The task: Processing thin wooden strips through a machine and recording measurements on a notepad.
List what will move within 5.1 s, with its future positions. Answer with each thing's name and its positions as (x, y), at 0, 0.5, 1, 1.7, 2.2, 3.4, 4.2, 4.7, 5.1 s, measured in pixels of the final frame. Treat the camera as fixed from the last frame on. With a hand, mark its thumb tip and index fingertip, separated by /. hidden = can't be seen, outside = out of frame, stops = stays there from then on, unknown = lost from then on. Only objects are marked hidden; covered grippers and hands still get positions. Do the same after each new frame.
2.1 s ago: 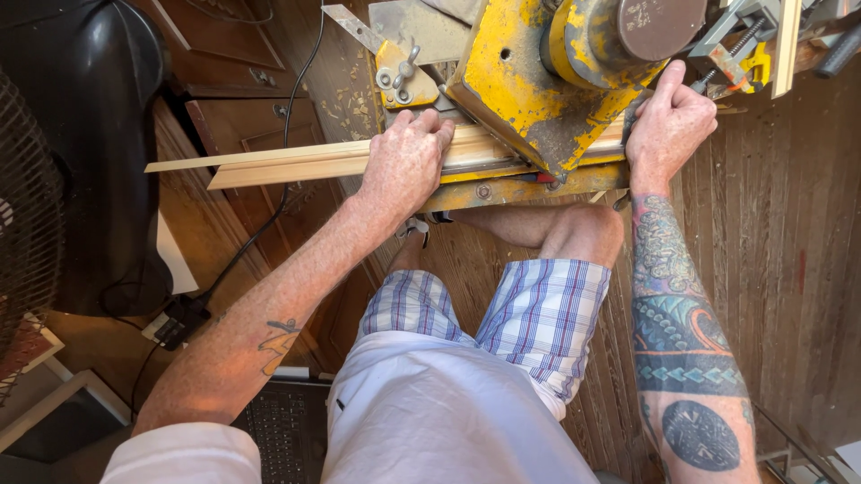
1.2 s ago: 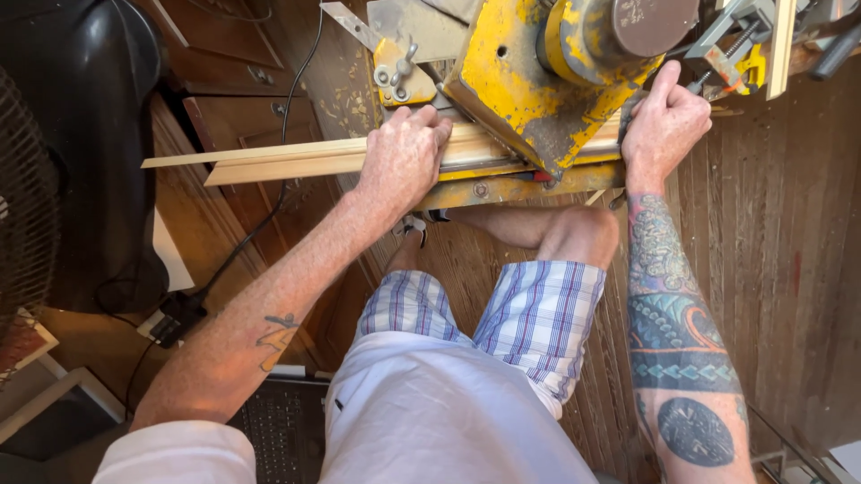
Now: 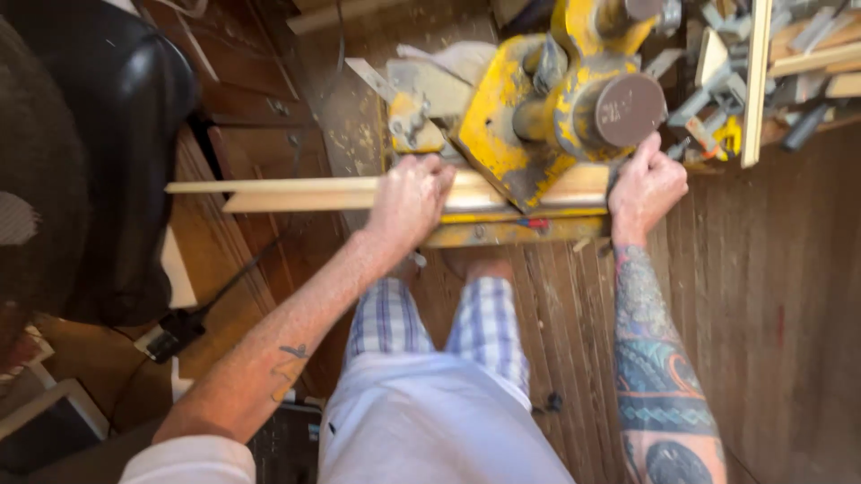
thin mitred wooden strip: (379, 184) (384, 181) (370, 207) (428, 201) (753, 391) hidden hidden hidden hidden
thin mitred wooden strip: (757, 67) (757, 67) (757, 67) (783, 1) outside outside outside outside hidden
left hand: (444, 184)/(447, 185) (445, 182)/(449, 177) (441, 223)/(450, 218) (538, 215)/(587, 191) (784, 341)/(848, 288) unknown
right hand: (657, 139)/(625, 173) (660, 130)/(621, 168) (661, 133)/(621, 168) (752, 123)/(776, 110) (745, 69)/(753, 70) unknown

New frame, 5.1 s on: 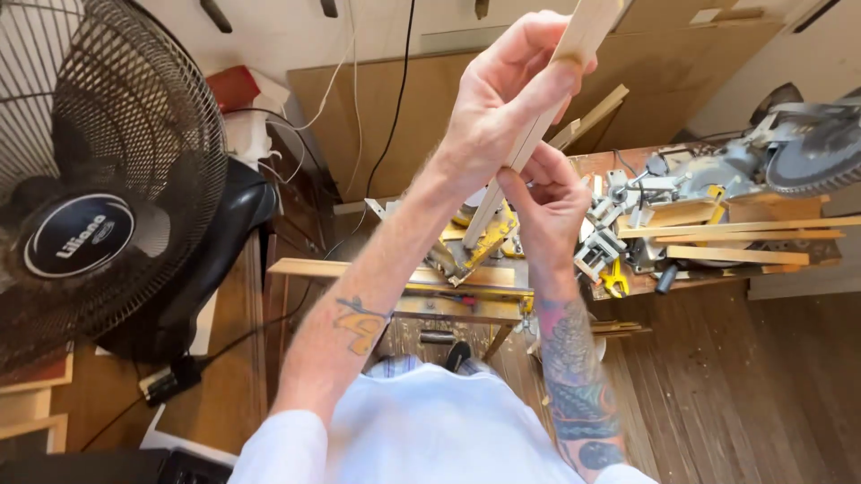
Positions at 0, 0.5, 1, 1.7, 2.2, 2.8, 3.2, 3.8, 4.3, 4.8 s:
thin mitred wooden strip: (538, 121) (510, 143) (499, 199) (507, 138) (540, 144) (539, 107) (603, 273) outside outside outside
thin mitred wooden strip: (534, 142) (514, 152) (505, 201) hidden hidden hidden hidden outside outside outside
left hand: (571, 72)/(581, 39) (552, 64)/(559, 71) (475, 135)/(482, 130) (524, 96)/(535, 61) (567, 135)/(556, 92) (546, 92)/(545, 52) (674, 194)/(663, 156) outside outside outside
right hand: (500, 173)/(521, 139) (473, 208)/(480, 178) (482, 224)/(485, 195) (466, 234)/(472, 208) (486, 237)/(481, 227) (484, 241)/(477, 228) (550, 382)/(544, 356) outside outside outside

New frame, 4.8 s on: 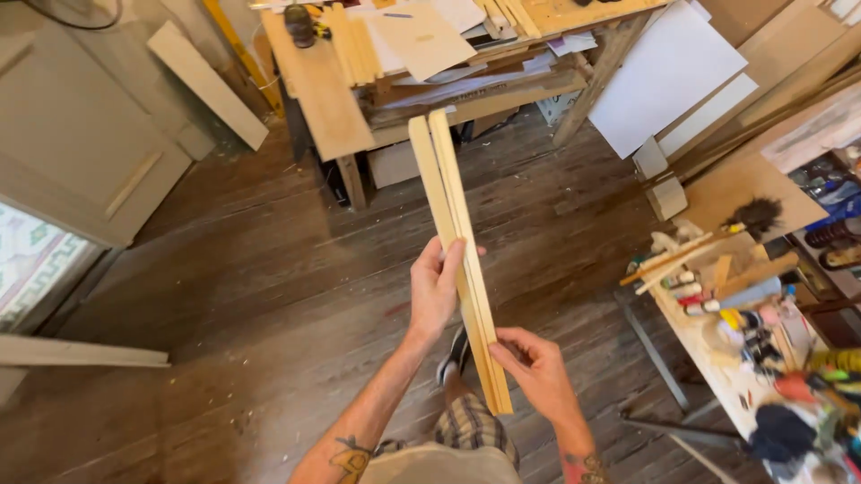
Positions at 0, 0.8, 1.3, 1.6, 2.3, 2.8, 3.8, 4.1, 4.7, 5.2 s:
thin mitred wooden strip: (453, 262) (458, 60) outside outside (549, 46) (556, 54) (565, 38) stops
thin mitred wooden strip: (468, 258) outside outside hidden hidden hidden hidden hidden hidden hidden
blue mechanical pencil: (397, 16) (397, 16) (397, 16) (397, 16) (406, 25) outside outside outside outside outside
left hand: (459, 243)/(471, 242) (466, 11)/(467, 5) outside outside (547, 51)/(544, 45) (553, 48)/(549, 56) (566, 19)/(570, 26) stops
right hand: (492, 346)/(484, 337) (528, 13)/(529, 15) outside outside (412, 38)/(413, 35) outside outside outside stops

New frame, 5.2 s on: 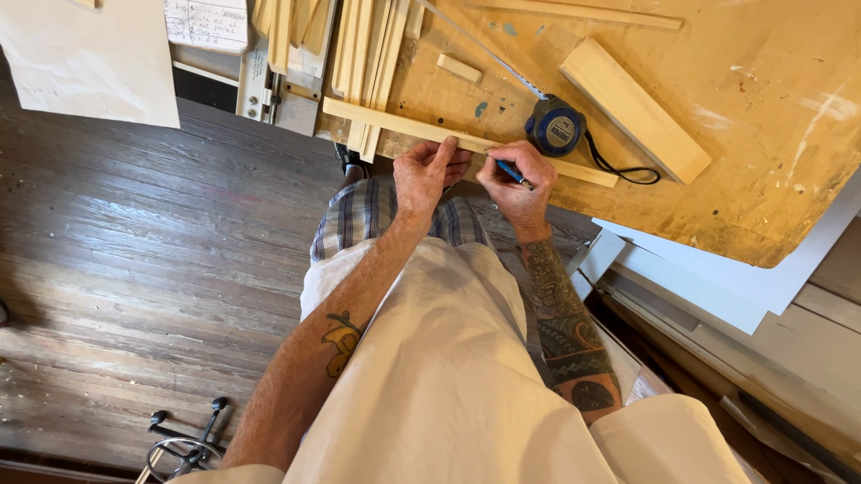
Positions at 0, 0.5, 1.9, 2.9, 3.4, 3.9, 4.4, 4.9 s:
thin mitred wooden strip: (468, 142) (468, 143) outside stops
blue mechanical pencil: (510, 171) (511, 172) outside outside outside outside outside outside
left hand: (456, 137)/(457, 150) (455, 137)/(457, 151) (78, 72)/(70, 57) (45, 1)/outside outside outside outside outside
right hand: (491, 151)/(488, 155) (492, 155)/(491, 156) outside/(244, 4) outside outside outside outside outside

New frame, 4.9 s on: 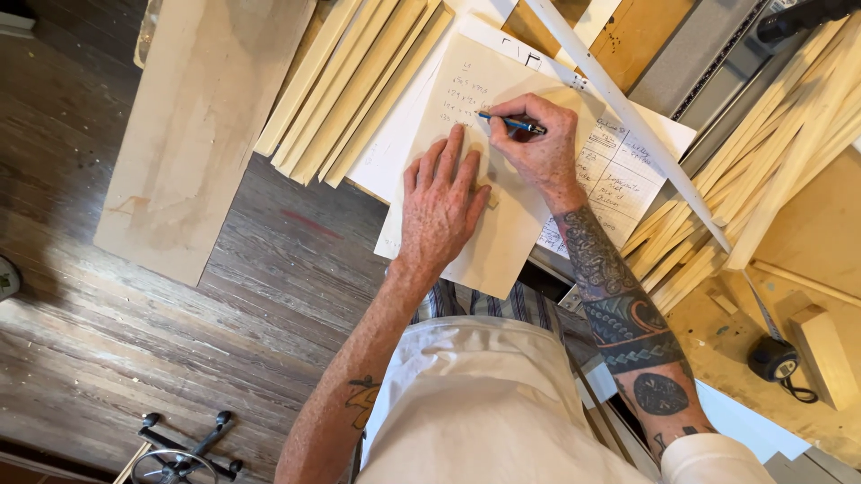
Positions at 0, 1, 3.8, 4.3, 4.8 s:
blue mechanical pencil: (513, 124) (526, 113) (603, 240) stops
right hand: (485, 117)/(488, 109) (507, 111)/(504, 104) unknown

